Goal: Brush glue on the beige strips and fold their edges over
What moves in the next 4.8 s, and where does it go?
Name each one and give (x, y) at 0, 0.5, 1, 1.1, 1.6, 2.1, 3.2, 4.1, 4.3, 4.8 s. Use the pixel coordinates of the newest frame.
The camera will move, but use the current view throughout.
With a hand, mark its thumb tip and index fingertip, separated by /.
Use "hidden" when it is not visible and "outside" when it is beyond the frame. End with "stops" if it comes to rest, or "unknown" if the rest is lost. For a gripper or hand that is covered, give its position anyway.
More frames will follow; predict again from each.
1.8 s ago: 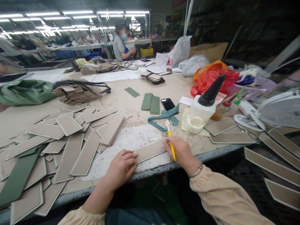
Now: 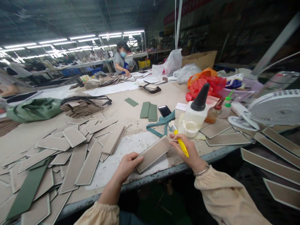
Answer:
yellow-handled glue brush: (179, 141) (177, 142) (177, 144) (176, 145) (172, 146) (178, 142) (179, 142) (186, 141) (179, 139) (156, 145)
beige strip with pale border: (153, 154) (156, 158) (159, 159) (159, 158) (152, 155) (82, 135) stops
green strip with cream back: hidden hidden hidden hidden hidden hidden (146, 109) (131, 149) (128, 138) (131, 131)
green strip with cream back: hidden hidden hidden hidden hidden hidden (148, 110) (141, 156) (141, 149) (145, 142)
left hand: (145, 157)/(141, 163) (147, 161)/(146, 166) (145, 163)/(142, 169) (145, 163)/(144, 167) (136, 162)/(135, 167) (78, 138)/(75, 138) (145, 114)/(142, 114) (122, 161)/(119, 166) (124, 157)/(126, 155) (130, 149)/(132, 147)
right hand: (172, 143)/(174, 141) (171, 142)/(172, 144) (168, 144)/(172, 144) (167, 145)/(172, 144) (166, 150)/(168, 145) (171, 143)/(173, 143) (173, 143)/(174, 142) (183, 140)/(179, 137) (173, 142)/(172, 138) (152, 148)/(151, 149)

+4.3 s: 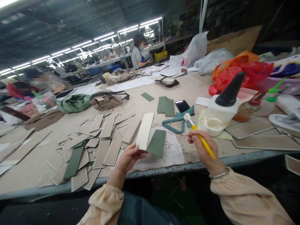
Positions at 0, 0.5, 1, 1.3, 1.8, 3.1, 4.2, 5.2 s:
yellow-handled glue brush: (199, 136) (172, 139) (183, 108) (182, 130) (187, 147) (169, 148) (175, 147) (195, 143)
green strip with cream back: (145, 131) (148, 125) (139, 137) (153, 153) (163, 153) (162, 152) (162, 152) (166, 151)
green strip with cream back: (157, 142) (162, 136) (170, 110) (178, 117) stops
left hand: (142, 147)/(143, 146) (147, 141)/(149, 139) (133, 150)/(136, 150) (141, 162)/(141, 164) (149, 156)/(150, 155) (150, 162)/(152, 165) stops
right hand: (192, 138)/(190, 134) (168, 142)/(167, 143) (174, 110)/(181, 106) (173, 132)/(175, 128) (178, 144)/(180, 146) (164, 146)/(165, 149) (170, 145)/(172, 148) (190, 142)/(190, 145)

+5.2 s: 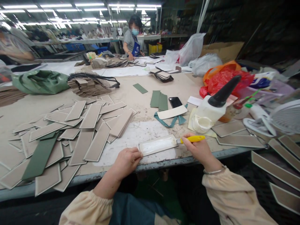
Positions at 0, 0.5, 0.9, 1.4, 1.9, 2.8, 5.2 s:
yellow-handled glue brush: (188, 139) (176, 141) (165, 144) (170, 142) (188, 136) (188, 137) hidden
left hand: (140, 157)/(142, 159) (141, 157)/(142, 160) (141, 157)/(142, 160) (141, 157)/(142, 160) (140, 156)/(142, 159) (140, 157)/(142, 160) (117, 130)/(114, 127)
right hand: (183, 138)/(183, 141) (172, 138)/(173, 141) (160, 142)/(160, 145) (162, 142)/(163, 144) (182, 133)/(182, 136) (180, 135)/(181, 139) unknown

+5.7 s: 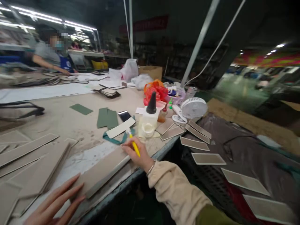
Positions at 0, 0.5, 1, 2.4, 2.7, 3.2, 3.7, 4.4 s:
plain beige strip: (101, 171) (107, 166) (115, 167) (109, 171) stops

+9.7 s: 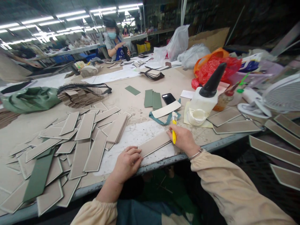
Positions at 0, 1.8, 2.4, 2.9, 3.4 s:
yellow-handled glue brush: (174, 130) (166, 137) (169, 137) (170, 137) (172, 138)
plain beige strip: (154, 144) (157, 142) (161, 141) (157, 138) (159, 140)
right hand: (169, 132)/(170, 131) (160, 147)/(161, 138) (163, 146)/(164, 137) (164, 147)/(165, 137) (165, 148)/(166, 139)

